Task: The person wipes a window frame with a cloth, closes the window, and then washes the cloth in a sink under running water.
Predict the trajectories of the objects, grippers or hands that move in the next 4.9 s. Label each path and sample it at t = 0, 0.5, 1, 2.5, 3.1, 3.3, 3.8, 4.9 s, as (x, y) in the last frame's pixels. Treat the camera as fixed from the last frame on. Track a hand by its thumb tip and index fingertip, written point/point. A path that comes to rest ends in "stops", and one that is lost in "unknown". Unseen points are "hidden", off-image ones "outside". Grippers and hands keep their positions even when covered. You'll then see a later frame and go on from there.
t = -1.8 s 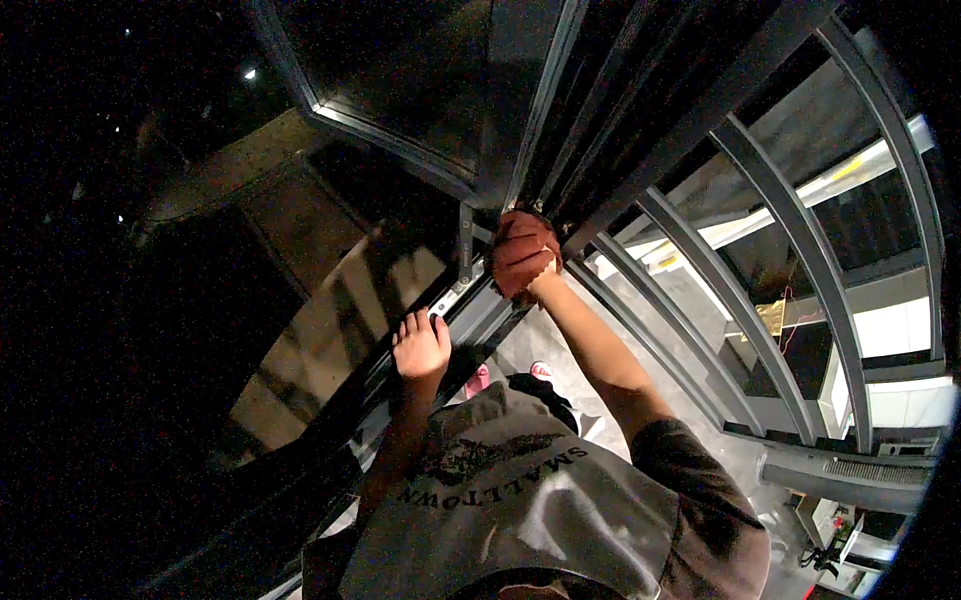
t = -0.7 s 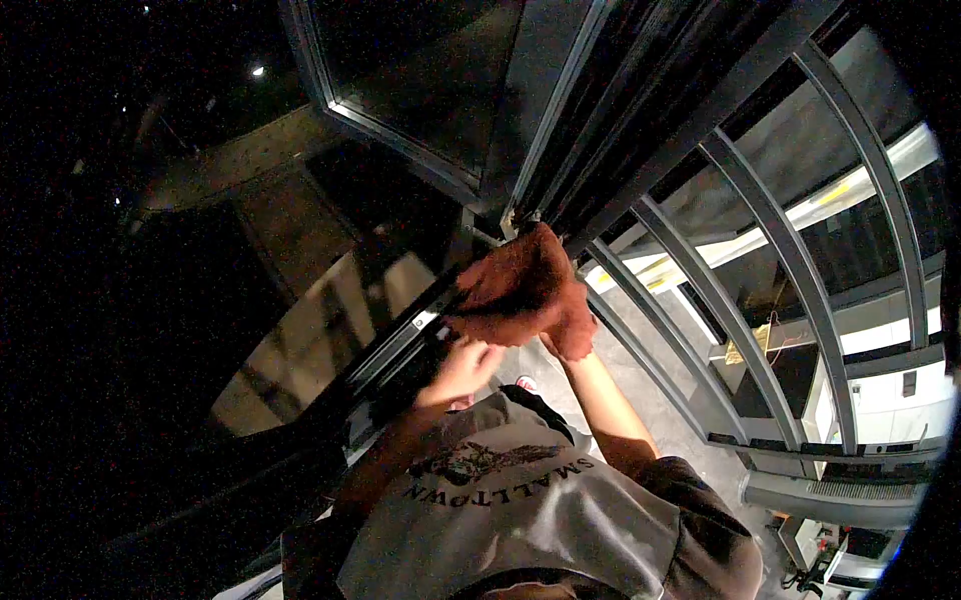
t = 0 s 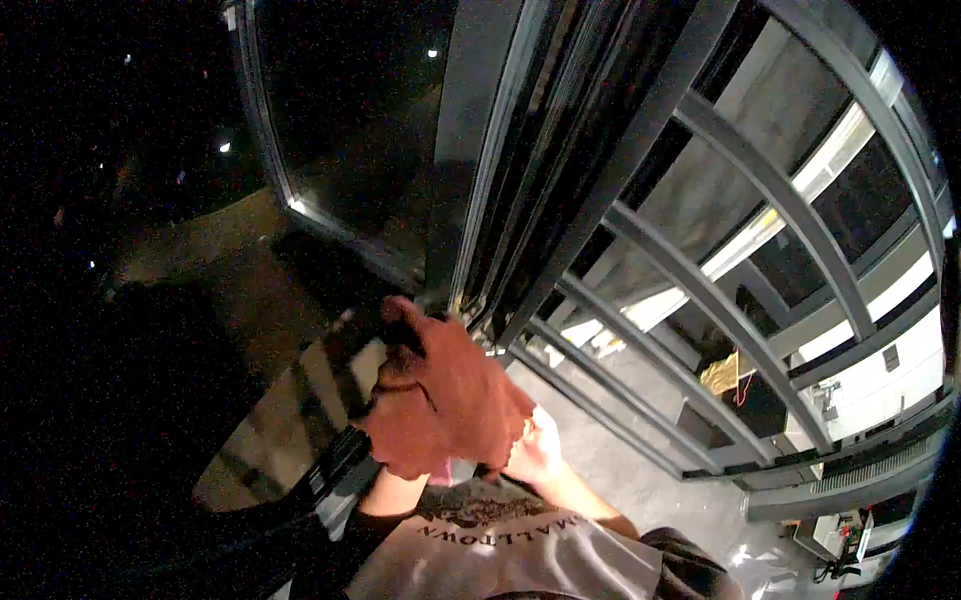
reddish-brown cloth: (446, 397) (558, 71) outside (507, 304) (485, 336) (482, 333) (473, 330) outside
left hand: (431, 352)/(431, 330) (613, 43)/(615, 12) unknown
right hand: (524, 400)/(488, 393) (525, 414)/(505, 419) (551, 408)/(543, 409) (538, 413)/(518, 416) (536, 407)/(519, 410) (538, 405)/(521, 406) (548, 414)/(530, 413) (541, 421)/(525, 418)

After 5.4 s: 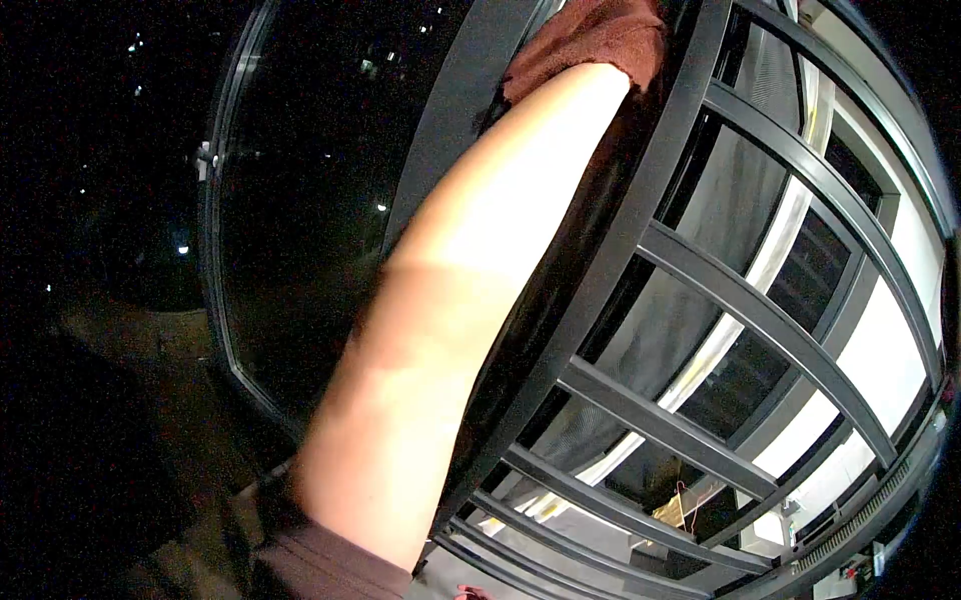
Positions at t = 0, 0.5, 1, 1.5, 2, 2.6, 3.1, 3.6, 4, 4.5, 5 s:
reddish-brown cloth: (593, 37) (583, 93) (526, 237) (480, 355) (448, 437) (416, 501) (406, 511) (391, 529) (381, 528) (494, 342) (629, 95)
left hand: (636, 5)/(635, 15) (619, 67)/(636, 36) (570, 219)/(570, 181) (503, 343)/(502, 311) (469, 413)/(465, 389) (411, 474)/(407, 467) (397, 494)/(395, 492) (401, 502)/(403, 511) (421, 522)/(431, 537) (537, 349)/(530, 341) (661, 118)/(667, 83)
right hand: (478, 592)/(466, 591) (474, 594)/(461, 591) (460, 597)/(449, 599) (448, 596)/(433, 593) (450, 598)/(434, 596) outside/(441, 599) outside outside (450, 599)/(437, 599) outside (474, 594)/(462, 590)

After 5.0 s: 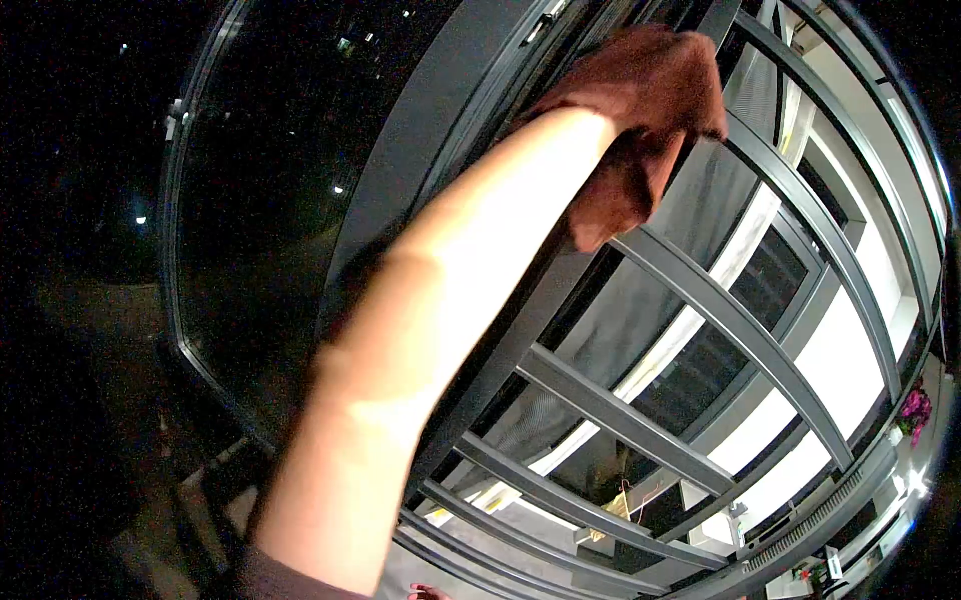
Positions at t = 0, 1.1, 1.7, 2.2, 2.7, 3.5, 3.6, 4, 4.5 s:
reddish-brown cloth: (646, 105) (443, 413) (389, 509) (379, 520) (286, 530) (338, 505) (346, 503) (365, 495) (289, 539)
left hand: (675, 134)/(685, 100) (457, 387)/(466, 352) (405, 511)/(405, 489) (397, 540)/(397, 525) (317, 541)/(326, 538) (375, 495)/(370, 494) (372, 486)/(374, 490) (381, 476)/(376, 459) (318, 536)/(311, 504)
right hand: (430, 589)/(417, 585) (414, 591)/(399, 590) (419, 587)/(404, 586) (415, 585)/(401, 588) (399, 588)/(385, 587) (408, 595)/(394, 597) (410, 595)/(395, 597) (404, 589)/(391, 591) (397, 591)/(383, 591)

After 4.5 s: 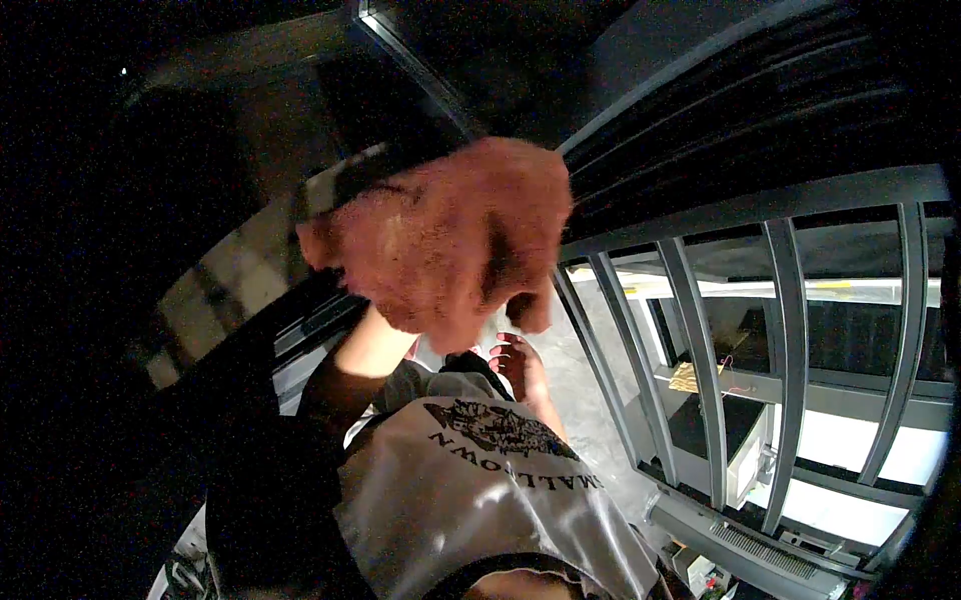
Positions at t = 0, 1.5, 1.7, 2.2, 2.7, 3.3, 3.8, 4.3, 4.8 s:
reddish-brown cloth: (451, 240) (399, 288) (454, 272) (476, 263) (496, 252) (369, 181) (561, 115) outside (541, 151)
left hand: (503, 247)/(513, 195) (465, 297)/(464, 291) (482, 269)/(475, 262) (504, 239)/(495, 233) (503, 216)/(500, 214) (403, 166)/(396, 144) (621, 140)/(638, 140) (739, 58)/(736, 35) (547, 156)/(540, 112)

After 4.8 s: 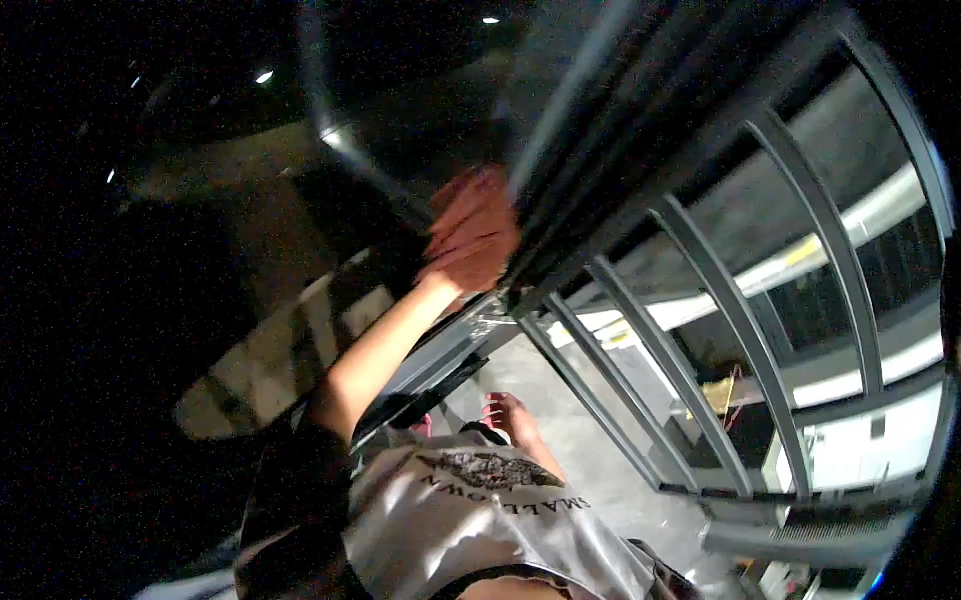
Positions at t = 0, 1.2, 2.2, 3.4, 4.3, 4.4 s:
reddish-brown cloth: (471, 229) (332, 572) outside (286, 598) (309, 371) (299, 368)
gray barred window grille: (721, 307) (688, 361) (423, 180) (389, 148) (421, 129) (424, 129)
left hand: (473, 233)/(468, 199) (339, 540)/(317, 542) (265, 590)/(260, 590) (274, 576)/(271, 575) (313, 351)/(324, 351) (312, 338)/(320, 336)
right hand: (507, 396)/(492, 396) (715, 503)/(720, 484) (287, 437)/(248, 413) (244, 364)/(217, 325) (210, 237)/(233, 242) (215, 234)/(237, 240)

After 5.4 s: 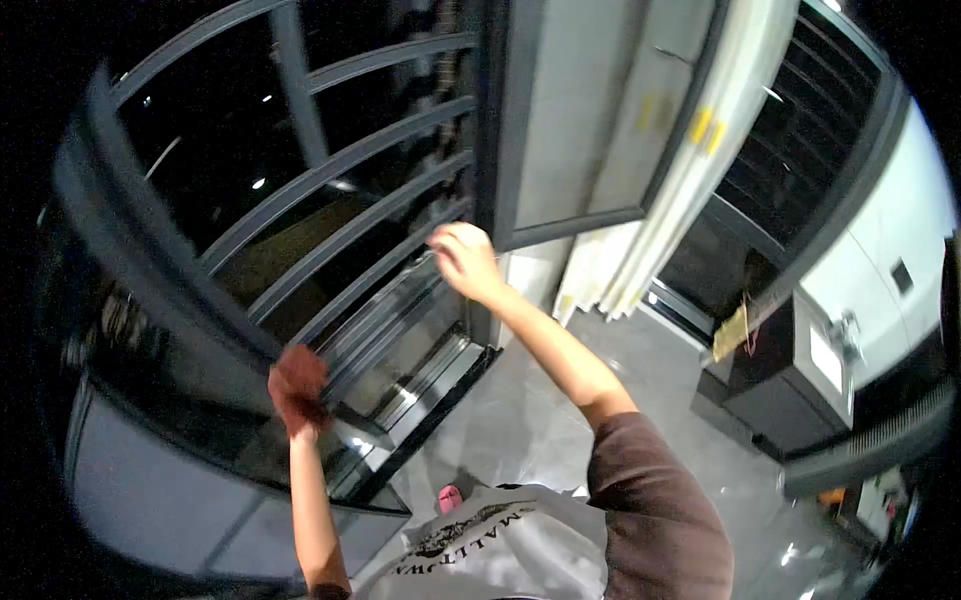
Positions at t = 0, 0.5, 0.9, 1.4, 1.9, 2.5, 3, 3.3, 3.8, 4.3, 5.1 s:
reddish-brown cloth: (299, 387) (484, 365) (520, 354) (527, 380) (492, 471) (436, 464) (478, 250) (487, 208) (503, 67) (487, 19) (309, 359)
framed mesh window screen: (601, 105) (601, 105) (597, 111) (606, 94) (707, 139) (706, 147) (633, 138) (618, 123) (644, 117) (660, 115) (632, 139)
left hand: (290, 365)/(308, 358) (518, 365)/(498, 337) (540, 347)/(516, 331) (535, 354)/(519, 359) (501, 434)/(501, 438) (434, 421)/(424, 414) (461, 245)/(469, 249) (470, 212)/(480, 209) (519, 85)/(519, 81) (534, 46)/(532, 35) (319, 328)/(300, 317)
right hand: (445, 255)/(442, 244) (682, 209)/(674, 209) (698, 121)/(688, 122) (712, 149)/(705, 147) (780, 251)/(771, 242) (776, 267)/(780, 268) (790, 277)/(781, 265) (795, 285)/(794, 276) (794, 296)/(802, 294) (794, 289)/(786, 279) (809, 348)/(801, 330)

